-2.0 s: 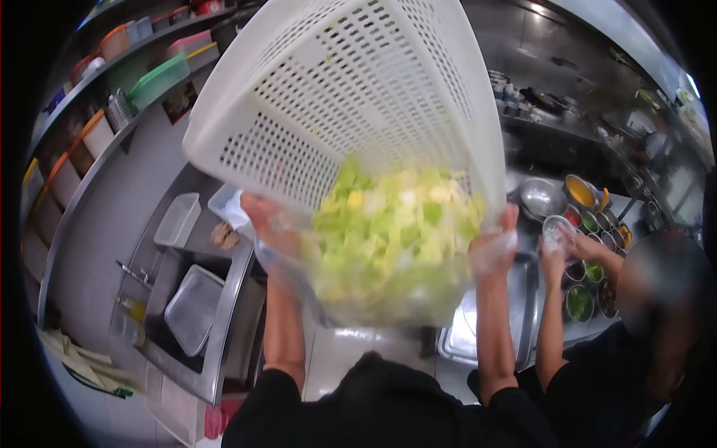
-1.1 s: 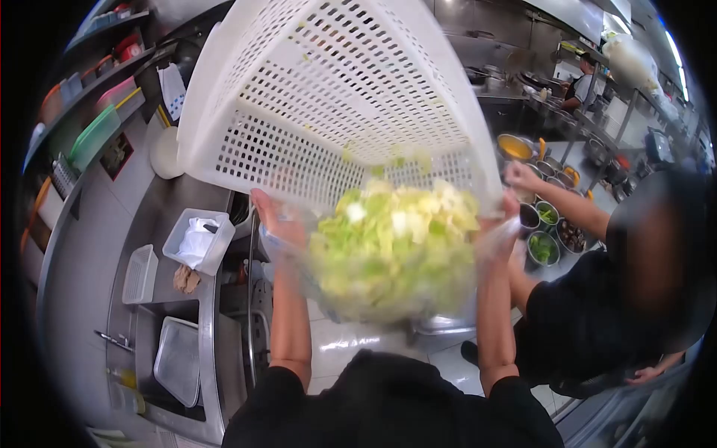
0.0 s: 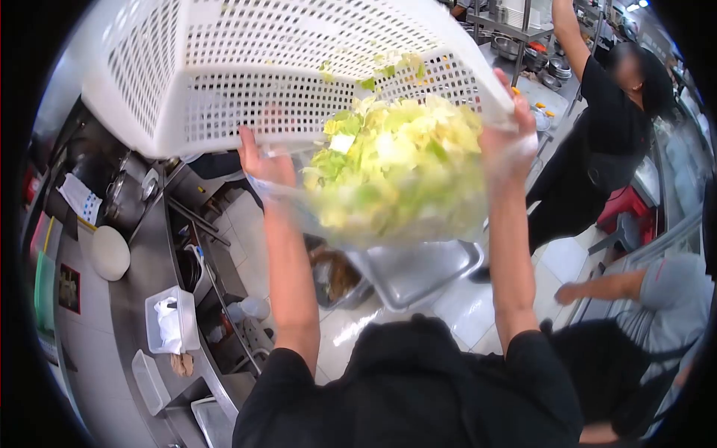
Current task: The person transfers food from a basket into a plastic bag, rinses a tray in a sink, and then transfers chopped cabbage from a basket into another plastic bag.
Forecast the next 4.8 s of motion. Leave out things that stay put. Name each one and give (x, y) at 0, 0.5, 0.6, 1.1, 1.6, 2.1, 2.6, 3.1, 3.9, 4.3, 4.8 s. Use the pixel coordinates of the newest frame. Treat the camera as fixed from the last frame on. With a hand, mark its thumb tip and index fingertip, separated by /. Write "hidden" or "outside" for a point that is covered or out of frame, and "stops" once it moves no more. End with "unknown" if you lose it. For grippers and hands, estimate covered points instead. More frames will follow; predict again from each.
white perforated plastic basket: (286, 65) (363, 165) (358, 133) (342, 125) (341, 160) (334, 119) (349, 115) (376, 115) (353, 143) (361, 116) (356, 114)
clear plastic bag of chopped cabbage: (394, 174) (428, 233) (409, 223) (415, 219) (420, 235) (411, 225) (419, 227) stops
left hand: (240, 129)/(245, 108) (309, 169)/(313, 154) (310, 163)/(315, 150) (314, 175)/(308, 167) (321, 177)/(318, 165) (329, 160)/(330, 153) (331, 162)/(325, 156) (331, 162)/(325, 157) (331, 171)/(330, 161) (339, 192)/(348, 192) (314, 222)/(301, 203)
right hand: (520, 104)/(512, 106) (495, 160)/(490, 158) (506, 157)/(489, 149) (508, 166)/(501, 160) (498, 185)/(499, 183) (430, 169)/(417, 148) (415, 162)/(410, 137) (414, 181)/(406, 170) (465, 162)/(478, 140) (463, 121)/(460, 115) (454, 117)/(454, 110)

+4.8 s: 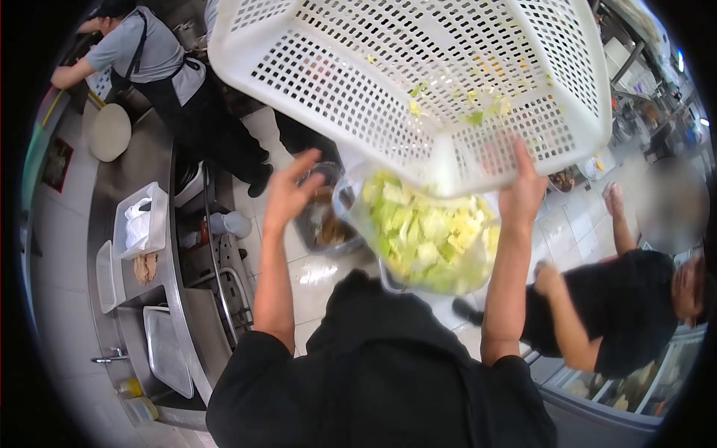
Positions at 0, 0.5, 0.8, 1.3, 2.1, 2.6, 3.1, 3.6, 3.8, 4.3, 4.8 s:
white perforated plastic basket: (414, 84) (228, 105) (206, 154) (270, 188) (264, 220) (266, 227) (254, 225) (331, 263) (343, 267) (382, 267) (352, 255)
left hand: (322, 179)/(316, 153) (112, 197)/(151, 168) (179, 223)/(211, 225) (219, 221)/(238, 224) (232, 240)/(247, 247) (236, 254)/(250, 259) (225, 244)/(236, 260) (283, 258)/(280, 279) (319, 260)/(307, 265) (355, 253)/(341, 254) (318, 248)/(314, 256)
right hand: (519, 141)/(521, 132) (381, 37)/(380, 37) (276, 92)/(270, 71) (320, 134)/(295, 113) (479, 173)/(486, 172) (492, 173)/(500, 166) (529, 174)/(527, 163) (503, 239)/(488, 204) (467, 229)/(441, 206) (430, 222)/(353, 198) (442, 191)/(413, 189)

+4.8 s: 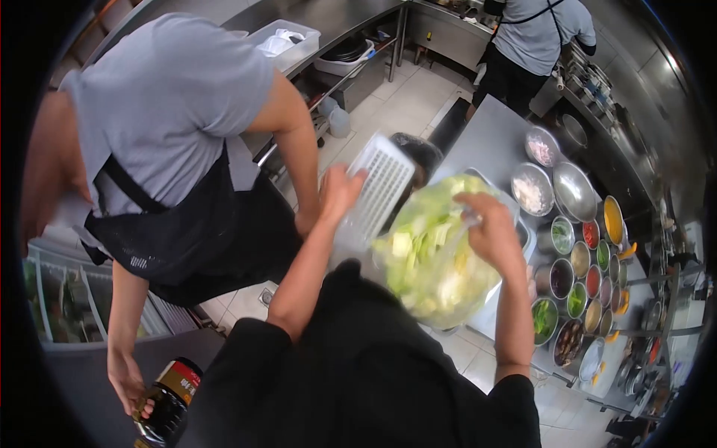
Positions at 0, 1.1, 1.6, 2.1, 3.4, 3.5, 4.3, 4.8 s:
white perforated plastic basket: (375, 193) (300, 196) (283, 133) (246, 28) (221, 40) stops
clear plastic bag of chopped cabbage: (437, 252) (470, 249) (467, 247) (478, 252) (470, 256) (468, 256) (461, 264) (460, 212)
rectangular metal tray: (499, 224) (499, 224) (499, 224) (499, 224) (499, 224) (499, 224) (499, 224) (437, 278)
left hand: (363, 172)/(355, 175) (292, 202)/(277, 197) (278, 139)/(262, 131) (246, 36)/(242, 30) (303, 18)/(306, 17) (373, 58)/(381, 53) (524, 241)/(515, 245) (551, 127)/(520, 123)
right hand: (480, 226)/(463, 201) (527, 229)/(530, 219) (510, 227)/(515, 207) (512, 204)/(514, 204) (514, 228)/(522, 227) (509, 230)/(518, 227) (526, 270)/(542, 273) (433, 313)/(441, 332)

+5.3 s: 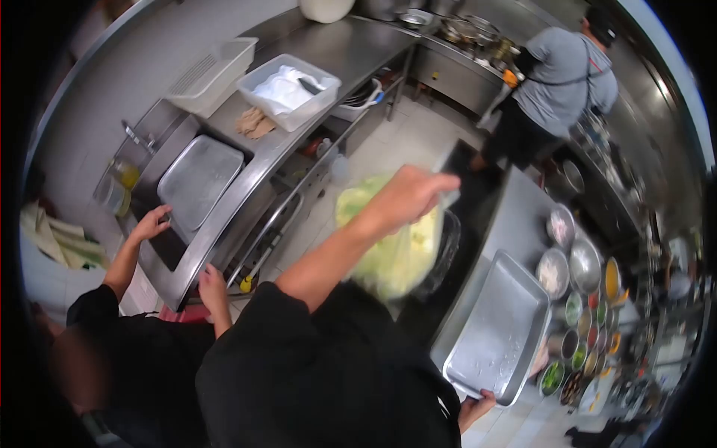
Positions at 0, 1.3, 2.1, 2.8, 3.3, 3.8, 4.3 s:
clear plastic bag of chopped cabbage: (390, 237) (285, 224) (343, 260) (368, 354) (381, 394) (416, 430) hidden
rectangular metal tray: (497, 328) (234, 188) hidden hidden hidden hidden hidden
left hand: (453, 181)/(425, 204) (313, 207)/(315, 224) (335, 218)/(329, 227) (333, 341)/(335, 327) (364, 398)/(362, 384) (397, 439)/(394, 428) outside
right hand: (483, 394)/(488, 383) (254, 172)/(256, 175) (401, 276)/(392, 283) outside outside outside outside

